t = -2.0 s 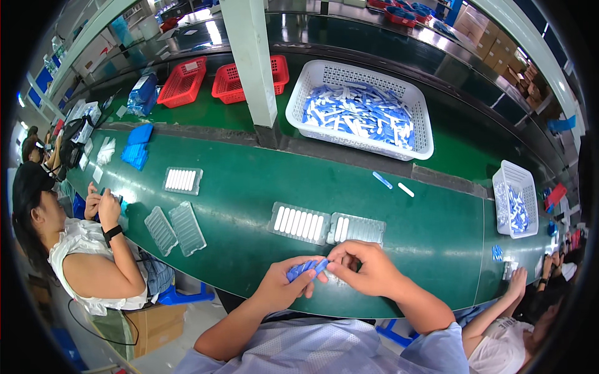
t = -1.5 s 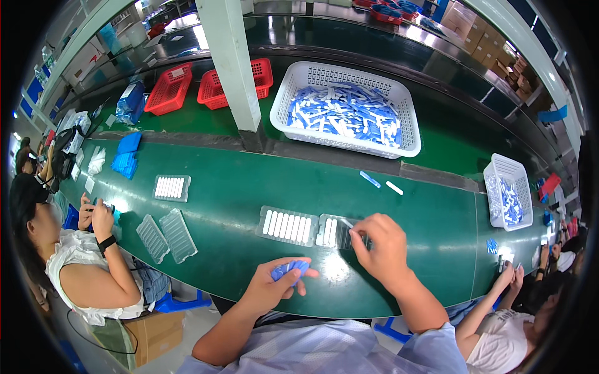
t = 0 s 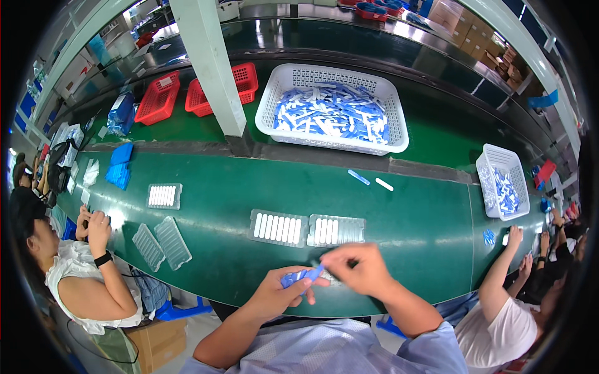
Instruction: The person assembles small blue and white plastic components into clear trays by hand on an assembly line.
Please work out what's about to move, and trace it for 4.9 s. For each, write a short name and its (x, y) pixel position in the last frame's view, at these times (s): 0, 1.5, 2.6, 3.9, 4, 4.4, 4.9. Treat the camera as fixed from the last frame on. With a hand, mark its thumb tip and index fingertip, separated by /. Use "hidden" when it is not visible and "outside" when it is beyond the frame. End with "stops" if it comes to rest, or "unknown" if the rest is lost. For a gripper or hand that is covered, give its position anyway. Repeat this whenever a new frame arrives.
bunch of blue and white plastic strips: (298, 278) (295, 274) (310, 269) (310, 271) (315, 272) (283, 256) (214, 255)
blue and white plastic strip: (317, 271) (341, 215) (342, 213) hidden hidden hidden hidden
blue and white plastic strip: hidden hidden hidden hidden (331, 267) (368, 228) (355, 235)
left hand: (311, 279)/(321, 273) (305, 274)/(315, 269) (321, 271)/(324, 264) (325, 274)/(336, 265) (329, 275)/(340, 266) (303, 261)/(306, 261) (232, 248)/(233, 251)
right hand: (327, 265)/(326, 259) (351, 229)/(350, 207) (374, 220)/(373, 220) (335, 262)/(332, 255) (342, 256)/(339, 253) (382, 225)/(382, 229) (357, 256)/(359, 247)

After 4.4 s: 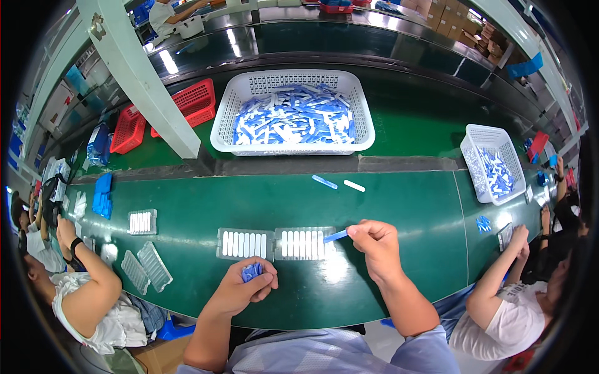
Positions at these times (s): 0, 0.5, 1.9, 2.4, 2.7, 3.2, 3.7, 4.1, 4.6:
bunch of blue and white plastic strips: (251, 272) (189, 275) (153, 281) (150, 283) hidden hidden hidden hidden hidden
clear slotted plastic tray: (245, 244) (245, 244) (166, 223) (137, 222) stops
clear slotted plastic tray: (305, 243) (306, 244) (207, 215) (167, 213) stops
clear slotted plastic tray: (135, 272) (135, 272) (135, 272) (132, 275) (143, 263) (221, 272) (256, 278) (268, 232) (260, 220)
clear slotted plastic tray: (154, 266) (154, 266) (154, 266) (154, 266) (180, 268) hidden hidden hidden (304, 230)
left hand: (272, 276)/(275, 275) (205, 267)/(207, 270) (151, 270)/(148, 269) (145, 270)/(141, 269) (144, 269)/(137, 266) (250, 275)/(238, 272) (281, 289)/(263, 260) (288, 244)/(268, 225) (282, 233)/(261, 212)
right hand: (351, 230)/(352, 235) (330, 265)/(332, 255) (225, 230)/(214, 202) (166, 271)/(148, 258) (192, 282)/(183, 267) (307, 268)/(303, 255) (325, 271)/(322, 253) (310, 236)/(300, 218) (304, 235)/(296, 212)

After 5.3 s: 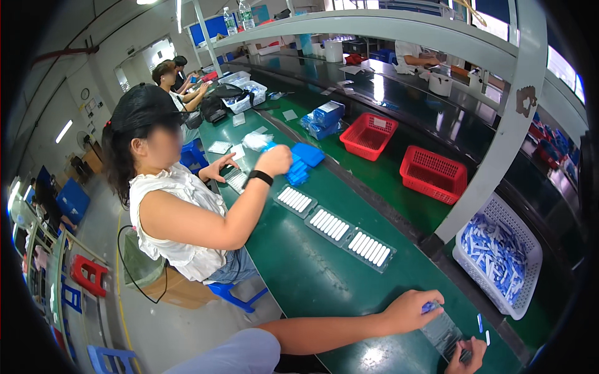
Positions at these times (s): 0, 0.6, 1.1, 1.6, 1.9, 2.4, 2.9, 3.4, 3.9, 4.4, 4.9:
bunch of blue and white plastic strips: (429, 307) (434, 323) (419, 319) (412, 282) (413, 283) (414, 289) (408, 286) (417, 296) (417, 295) (411, 278) (415, 287)
blue and white plastic strip: hidden hidden (434, 322) (427, 312) (421, 309) stops
blue and white plastic strip: hidden hidden hidden hidden hidden (458, 297) (423, 313) stops
blue and white plastic strip: hidden hidden hidden hidden hidden hidden hidden (428, 296) (429, 304) (429, 312) (446, 314)
left hand: (442, 310)/(441, 303) (441, 332)/(449, 329) (428, 327)/(436, 328) (425, 285)/(429, 280) (425, 287)/(430, 282) (424, 298)/(431, 293) (420, 283)/(427, 282) (426, 301)/(434, 297) (429, 297)/(433, 296) (422, 281)/(427, 276) (424, 291)/(428, 288)
right hand: (460, 345)/(472, 338) (447, 348)/(464, 336) (439, 328)/(443, 320) (423, 323)/(427, 325) (414, 326)/(422, 314) (464, 299)/(461, 300) (433, 308)/(449, 283) (429, 304)/(435, 299) (429, 323)/(433, 321) (434, 316)/(441, 309) (451, 312)/(454, 309)

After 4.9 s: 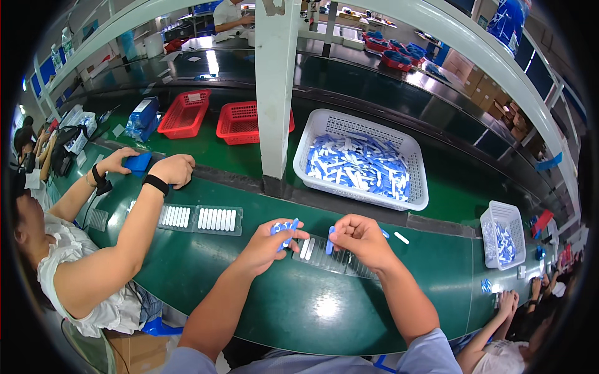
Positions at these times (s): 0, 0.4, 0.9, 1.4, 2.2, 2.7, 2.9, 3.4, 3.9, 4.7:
bunch of blue and white plastic strips: (285, 231) (285, 232) (285, 232) (285, 233) (288, 238) (290, 239) (296, 248) (290, 244) (300, 252) (308, 271)
blue and white plastic strip: (330, 240) (325, 243) (325, 234) (317, 248) stops
blue and white plastic strip: hidden hidden hidden hidden (331, 243) (320, 251) (320, 252) (319, 255) hidden hidden
blue and white plastic strip: hidden hidden hidden hidden hidden hidden (308, 246) (331, 252) hidden hidden
blue and white plastic strip: hidden hidden hidden hidden hidden hidden hidden (303, 243) (314, 255) (340, 248)
left hand: (295, 231)/(300, 225) (296, 232)/(301, 227) (296, 233)/(302, 227) (296, 234)/(302, 228) (299, 238)/(308, 234) (302, 242)/(310, 235) (312, 251)/(320, 247) (300, 251)/(313, 237) (312, 258)/(323, 250) (312, 268)/(323, 258)
right hand: (333, 237)/(335, 233) (331, 245)/(333, 241) (331, 235)/(327, 238) (319, 251)/(318, 234) (336, 233)/(338, 234) (325, 251)/(327, 229) (320, 247)/(319, 240) (332, 253)/(333, 242) (326, 244)/(328, 238) (354, 247)/(351, 242)

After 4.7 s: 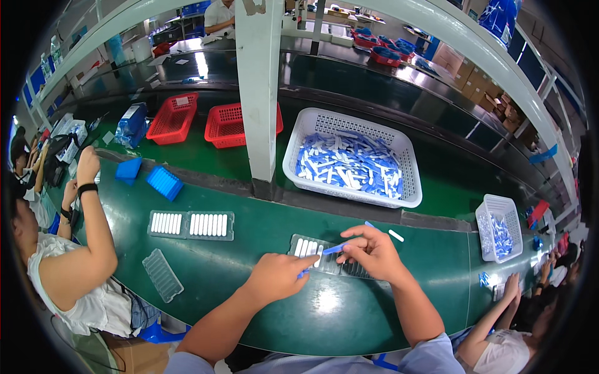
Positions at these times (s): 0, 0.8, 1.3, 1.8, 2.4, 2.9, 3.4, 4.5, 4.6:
bunch of blue and white plastic strips: (303, 273) (304, 271) (297, 267) (293, 261) (288, 251) (300, 264) (290, 254) (295, 262) (305, 269)
blue and white plastic strip: hidden hidden hidden hidden hidden (343, 240) (344, 253) (357, 256) (354, 258)
left hand: (307, 270)/(318, 259) (309, 268)/(314, 258) (310, 265)/(325, 258) (309, 262)/(320, 255) (301, 249)/(310, 241) (315, 267)/(323, 263) (305, 254)/(312, 243) (311, 260)/(313, 252) (316, 266)/(317, 256)
right hand: (348, 248)/(344, 242) (330, 271)/(332, 265) (336, 263)/(335, 248) (344, 242)/(342, 243) (334, 274)/(337, 270) (356, 238)/(354, 240) (356, 248)/(358, 251) (362, 265)/(364, 264) (357, 273)/(360, 271)

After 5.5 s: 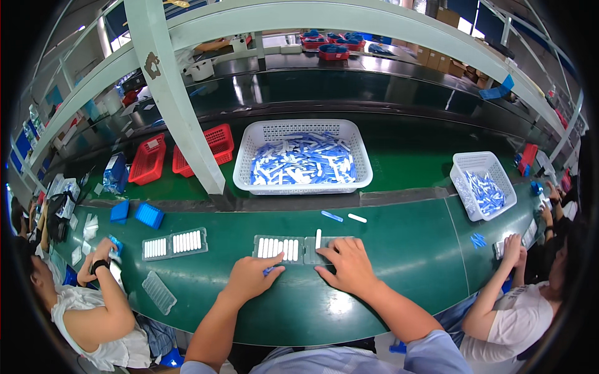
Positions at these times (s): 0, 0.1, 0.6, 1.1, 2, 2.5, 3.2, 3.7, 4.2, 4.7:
bunch of blue and white plastic strips: (269, 270) (268, 268) (276, 269) hidden hidden (281, 273) (282, 277) (284, 279) (290, 283) (291, 283)
clear slotted plastic tray: (278, 249) (278, 249) (278, 249) (272, 249) (168, 244) stops
blue and white plastic strip: (318, 239) (317, 240) (317, 254) (330, 248) (331, 241) (337, 240) (315, 248) stops
blue and white plastic strip: hidden hidden hidden hidden hidden hidden hidden (294, 272) (322, 249) (316, 248)
left hand: (284, 270)/(285, 255) (283, 269)/(284, 253) (287, 270)/(284, 246) (282, 263)/(282, 234) (183, 253)/(182, 229) (291, 270)/(301, 261) (292, 280)/(301, 265) (295, 281)/(303, 269) (304, 286)/(312, 277) (304, 287)/(308, 268)
right hand: (322, 267)/(323, 254) (321, 267)/(322, 252) (321, 265)/(322, 263) (340, 245)/(343, 243) (342, 237)/(344, 236) (351, 238)/(347, 236) (320, 267)/(320, 258) (321, 268)/(320, 259) (328, 252)/(329, 250) (313, 279)/(311, 268)

